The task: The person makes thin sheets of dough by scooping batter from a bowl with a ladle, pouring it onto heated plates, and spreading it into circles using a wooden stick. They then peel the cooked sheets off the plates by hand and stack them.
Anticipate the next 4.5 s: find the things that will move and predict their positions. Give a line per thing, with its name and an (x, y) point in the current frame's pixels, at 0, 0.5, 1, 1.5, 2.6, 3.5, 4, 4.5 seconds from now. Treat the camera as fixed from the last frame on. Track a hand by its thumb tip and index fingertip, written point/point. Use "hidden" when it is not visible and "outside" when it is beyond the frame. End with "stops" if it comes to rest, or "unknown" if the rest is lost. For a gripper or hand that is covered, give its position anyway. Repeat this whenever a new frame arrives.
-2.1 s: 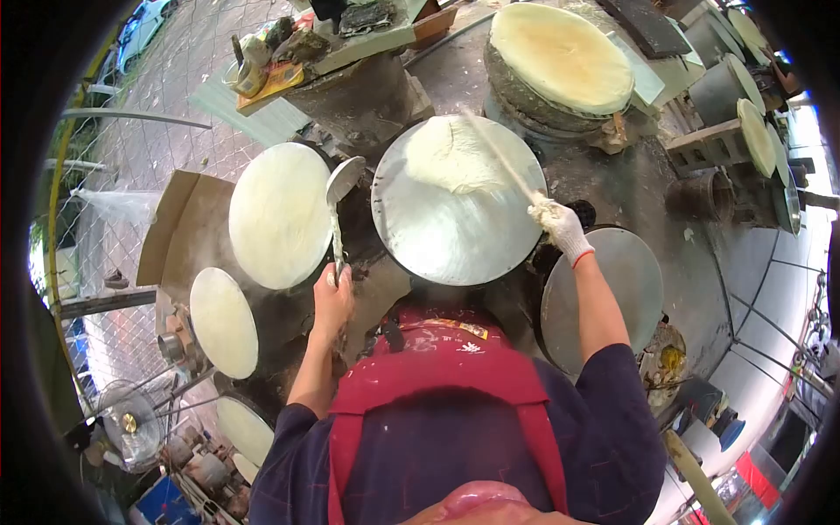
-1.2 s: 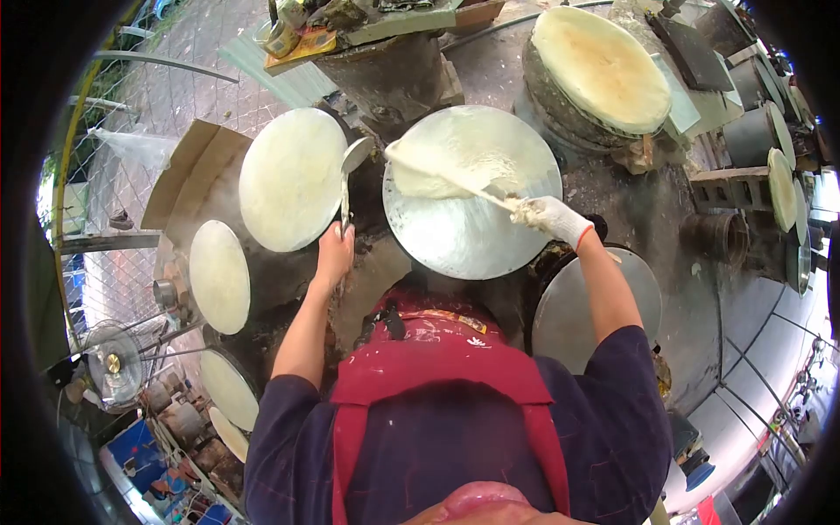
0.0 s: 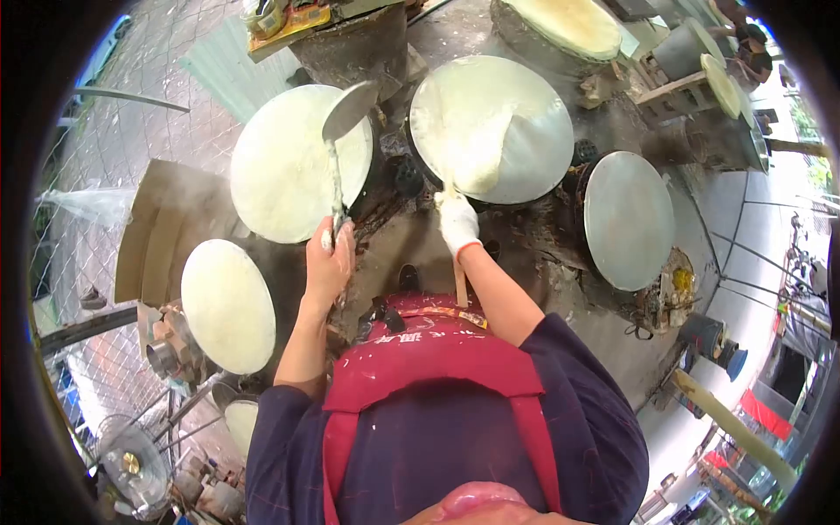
metal ladle: (335, 177) (356, 224) (438, 218) (447, 213) (522, 113) (608, 95) (683, 234) (672, 199)
long flat wooden stick: (449, 190) (507, 202) (565, 175) (563, 121) (560, 194) (546, 199) (675, 266) (668, 263)
left hand: (349, 225)/(351, 231) (373, 259)/(377, 268) (457, 257)/(459, 263) (467, 253)/(468, 261) (527, 117)/(522, 125) (599, 91)/(609, 112) (682, 238)/(675, 244) (665, 222)/(661, 223)
right hand: (444, 197)/(444, 200) (512, 220)/(515, 226) (571, 197)/(574, 204) (577, 136)/(577, 135) (561, 227)/(551, 228) (545, 226)/(540, 221) (659, 295)/(660, 293) (661, 276)/(657, 273)

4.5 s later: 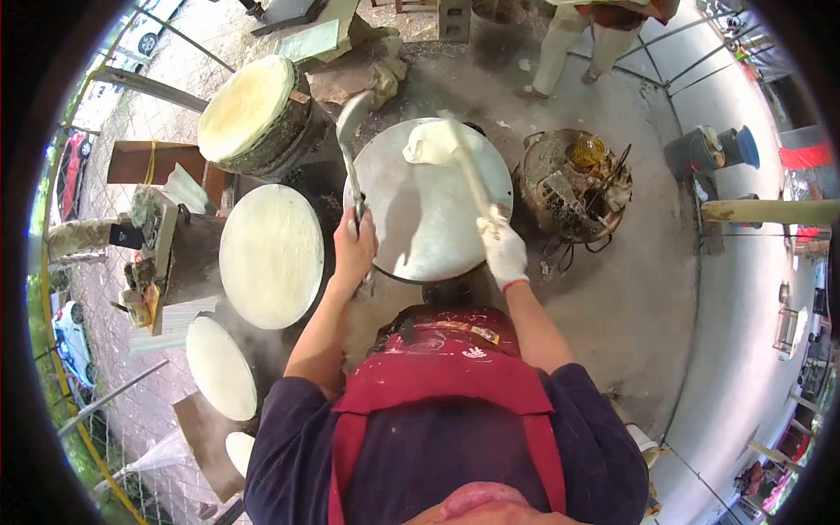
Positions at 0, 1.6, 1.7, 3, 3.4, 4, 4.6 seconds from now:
metal ladle: (354, 186) (342, 300) (344, 308) (432, 311) (335, 385) (379, 386) (420, 373)
long flat wooden stick: (482, 199) (451, 149) (447, 185) (501, 242) (447, 278) (493, 235) (514, 233)
left hand: (371, 215)/(373, 216) (365, 315)/(374, 321) (367, 322)/(376, 328) (436, 344)/(429, 347) (360, 404)/(364, 403) (406, 400)/(414, 402) (448, 381)/(456, 384)
right hand: (480, 226)/(482, 221) (486, 164)/(475, 164) (479, 182)/(470, 184) (509, 258)/(502, 260) (442, 287)/(451, 285) (498, 253)/(503, 260) (537, 242)/(533, 229)

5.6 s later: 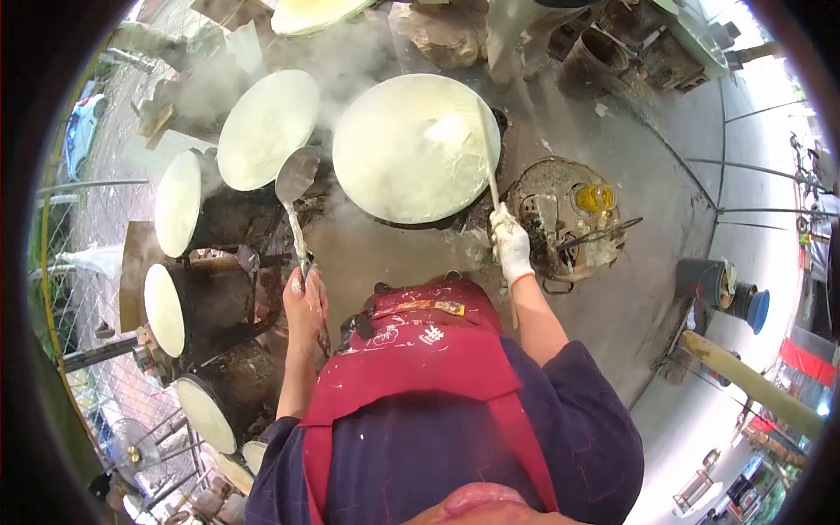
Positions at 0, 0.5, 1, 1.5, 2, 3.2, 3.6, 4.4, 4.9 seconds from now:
metal ladle: (298, 239) (356, 180) (379, 199) (318, 218) (189, 386) outside outside outside outside
long flat wooden stick: (495, 197) (472, 202) (459, 207) (434, 230) (267, 285) (281, 466) outside (213, 462) (208, 461)
thin round dough sheet: (256, 457) (256, 457) (256, 457) (256, 457) (256, 457) (280, 481) (275, 501) (246, 480) (243, 479)
left hand: (313, 268)/(319, 278) (363, 191)/(361, 204) (388, 199)/(388, 205) (309, 234)/(324, 241) (192, 391)/(198, 391) outside outside outside outside
right hand: (492, 218)/(492, 207) (480, 220)/(480, 207) (463, 233)/(464, 224) (452, 258)/(453, 242) (301, 302)/(294, 291) (270, 464)/(276, 470) (254, 515)/(255, 518) (220, 462)/(220, 459) (212, 464)/(207, 456)

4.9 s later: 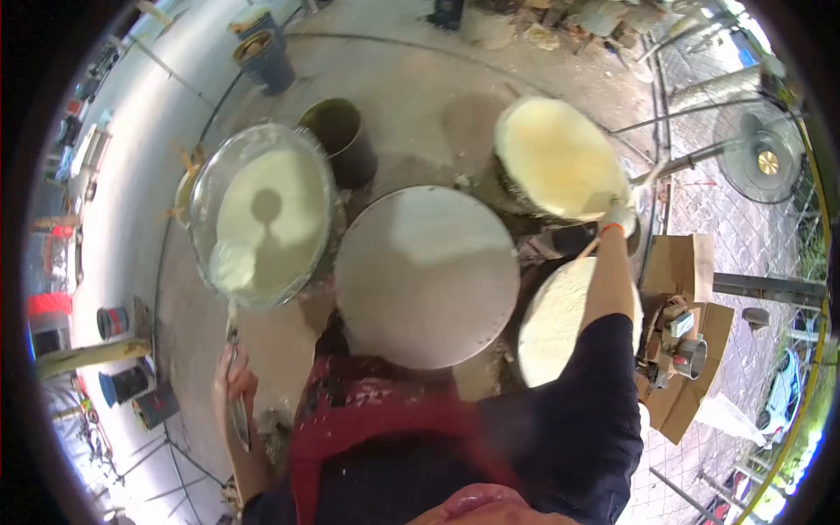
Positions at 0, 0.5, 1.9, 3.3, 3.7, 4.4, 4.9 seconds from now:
metal ladle: (232, 335) (221, 261) (222, 271) (148, 344) (120, 238) (371, 325) (381, 244)
long flat wooden stick: (627, 202) (547, 279) (518, 211) (242, 378) (283, 363) (461, 381) (438, 367)
left hand: (227, 350)/(235, 349) (212, 269)/(220, 277) (214, 283)/(221, 286) (143, 338)/(147, 352) (116, 232)/(125, 238) (374, 328)/(380, 339) (379, 284)/(378, 274)
right hand: (620, 199)/(628, 209) (537, 265)/(536, 265) (502, 198)/(504, 198) (251, 427)/(258, 413) (269, 405)/(290, 394) (442, 428)/(449, 408) (435, 363)/(434, 357)

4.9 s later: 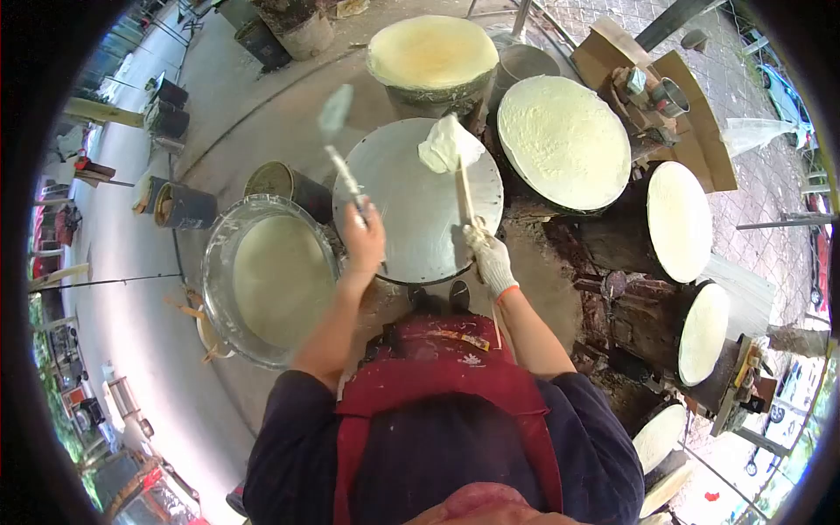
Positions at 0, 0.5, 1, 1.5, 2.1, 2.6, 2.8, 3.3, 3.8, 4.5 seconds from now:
metal ladle: (348, 177) (295, 256) (302, 291) (322, 306) (331, 316) (333, 256) (353, 291) (294, 324) (294, 392) (364, 377)
long flat wooden stick: (474, 236) (455, 206) (476, 165) (441, 182) (454, 177) (449, 176) (448, 209) (390, 288) (434, 296) (495, 216)
left hand: (370, 204)/(365, 201) (306, 273)/(310, 280) (317, 301)/(324, 311) (338, 312)/(346, 318) (346, 319)/(351, 326) (346, 277)/(334, 280) (362, 322)/(353, 321) (323, 354)/(324, 353) (310, 399)/(317, 409) (385, 387)/(391, 392)
right hand: (467, 233)/(466, 235) (467, 231)/(477, 221) (489, 190)/(484, 183) (462, 198)/(461, 192) (472, 172)/(459, 165) (465, 171)/(451, 162) (476, 198)/(465, 203) (392, 297)/(394, 300) (421, 296)/(428, 297) (507, 229)/(515, 233)

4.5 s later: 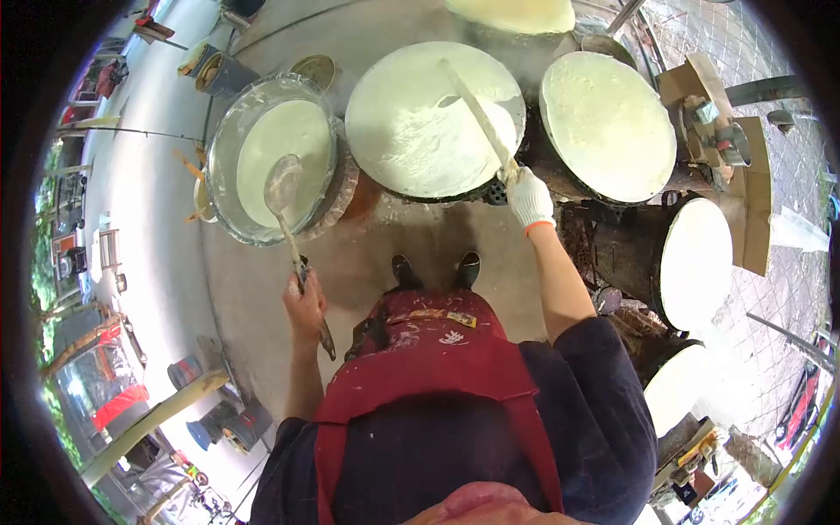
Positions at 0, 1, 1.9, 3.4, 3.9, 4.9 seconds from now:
metal ladle: (295, 252) (331, 220) (387, 164) (469, 82) (604, 93) (722, 187)
long flat wooden stick: (501, 154) (501, 190) (446, 208) (692, 139) (760, 293) (757, 278)
thin round dough sheet: (608, 127) (608, 127) (608, 127) (624, 111) (727, 229) (714, 270)
left hand: (311, 270)/(316, 279) (350, 243)/(350, 254) (398, 167)/(396, 174) (438, 87)/(465, 99) (576, 85)/(606, 110) (711, 189)/(728, 206)
right hand: (508, 171)/(517, 180) (507, 202)/(500, 199) (439, 216)/(453, 201) (681, 135)/(688, 134) (753, 285)/(753, 283) (737, 302)/(740, 298)

